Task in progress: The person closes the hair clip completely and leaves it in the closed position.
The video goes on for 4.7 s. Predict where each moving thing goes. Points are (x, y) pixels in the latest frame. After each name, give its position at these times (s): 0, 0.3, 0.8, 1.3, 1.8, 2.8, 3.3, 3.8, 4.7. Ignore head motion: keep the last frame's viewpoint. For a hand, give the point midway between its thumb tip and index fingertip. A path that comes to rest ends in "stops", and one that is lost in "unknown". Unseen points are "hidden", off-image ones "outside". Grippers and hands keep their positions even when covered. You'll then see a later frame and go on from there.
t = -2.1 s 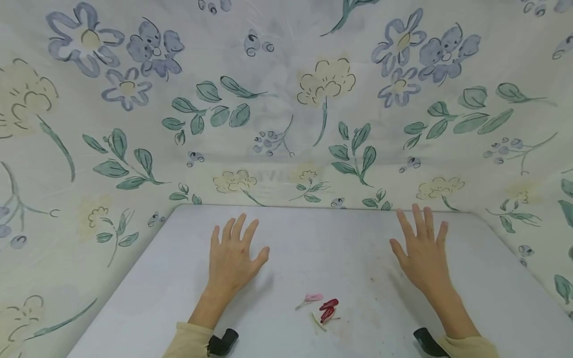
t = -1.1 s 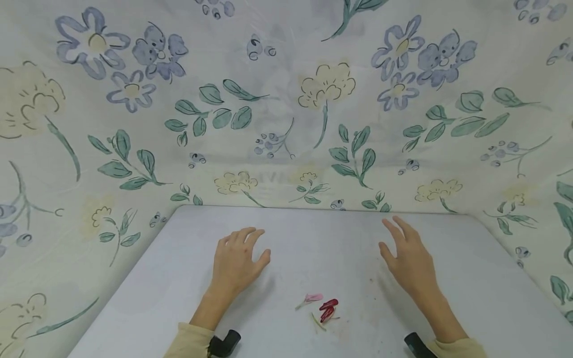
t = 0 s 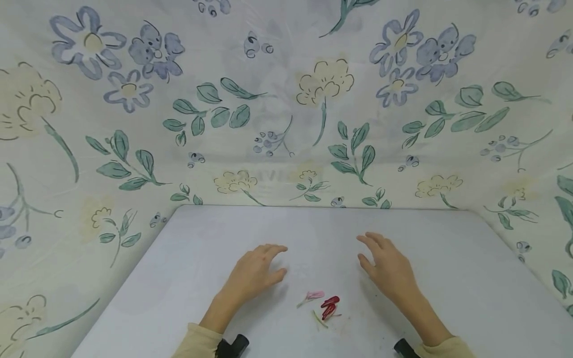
left hand: (271, 258) (276, 262) (286, 271) (292, 276) (295, 285) (295, 293) (295, 296) (294, 295) (294, 290)
right hand: (343, 246) (338, 251) (331, 257) (323, 266) (310, 279) (304, 296) (302, 298) (303, 299) (303, 294)

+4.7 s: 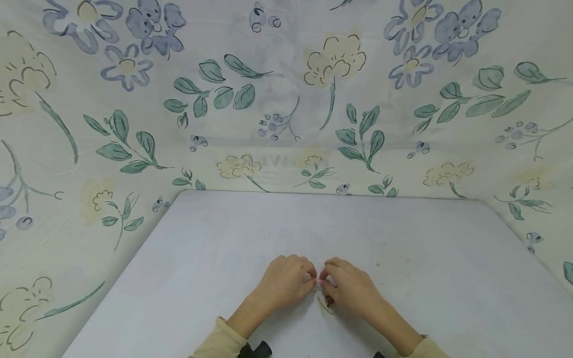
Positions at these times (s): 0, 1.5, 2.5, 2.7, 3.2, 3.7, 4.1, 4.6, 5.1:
pink hair clip: (319, 282) (321, 265) (320, 263) (321, 263) (321, 266) (321, 267) (322, 266) stops
left hand: (299, 277) (301, 264) stops
right hand: (307, 282) (313, 264) (312, 265) (312, 264) (313, 267) (313, 268) (313, 267) (314, 265) (313, 262)

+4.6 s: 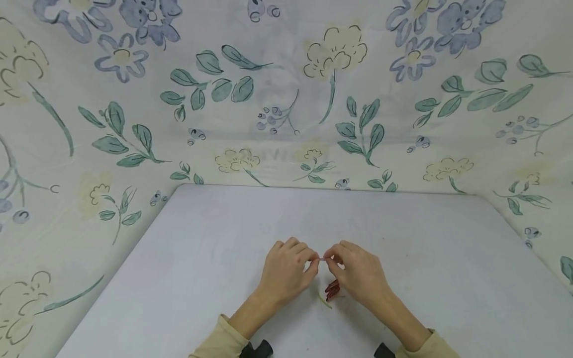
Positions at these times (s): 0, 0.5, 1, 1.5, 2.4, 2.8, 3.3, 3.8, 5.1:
pink hair clip: (321, 260) (321, 256) (321, 255) (318, 241) (315, 220) (316, 225) (315, 232) stops
left hand: (301, 258) (301, 255) (302, 254) (297, 240) (297, 221) (297, 224) (294, 231) stops
right hand: (313, 260) (311, 257) (311, 255) (307, 238) (304, 221) (305, 225) (304, 231) (304, 234) (303, 238)

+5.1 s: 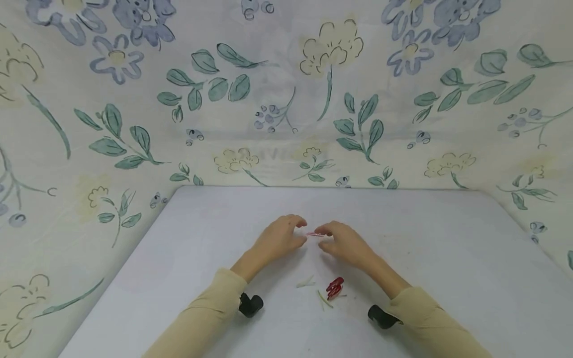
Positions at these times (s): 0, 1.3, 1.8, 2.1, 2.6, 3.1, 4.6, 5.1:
cream white hair clip: (305, 283) (307, 282) (310, 280) (311, 277) (314, 265) (316, 258) (316, 256) (319, 251)
left hand: (291, 231) (285, 280) (287, 276) (289, 272) (292, 264) (295, 258) (297, 257) (301, 253)
right hand: (303, 237) (297, 279) (301, 283) (302, 279) (306, 267) (308, 261) (305, 259) (306, 251)

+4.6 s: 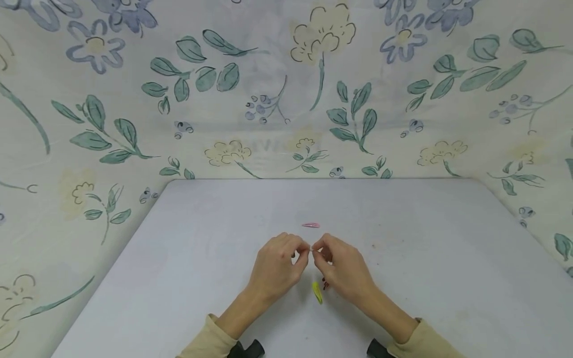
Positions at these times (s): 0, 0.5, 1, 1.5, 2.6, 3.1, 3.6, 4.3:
cream white hair clip: (311, 249) (313, 243) (312, 241) (313, 242) (312, 251) (313, 250) (313, 247) (315, 225)
left hand: (291, 250) (295, 246) (295, 243) (295, 245) (295, 245) (293, 247) (291, 246) (294, 224)
right hand: (300, 252) (300, 244) (302, 242) (301, 243) (300, 253) (301, 250) (302, 248) (303, 225)

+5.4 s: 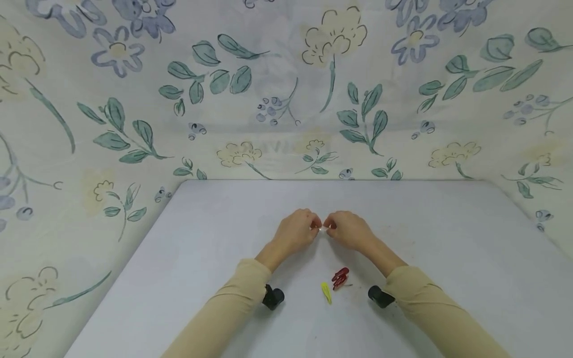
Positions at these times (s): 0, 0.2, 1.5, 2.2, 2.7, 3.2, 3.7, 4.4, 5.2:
left hand: (303, 228) (303, 228) (301, 230) (296, 235) (304, 255) (320, 261) (326, 275) (325, 279) (320, 273)
right hand: (312, 229) (312, 228) (313, 231) (317, 237) (327, 253) (329, 263) (329, 269) stops

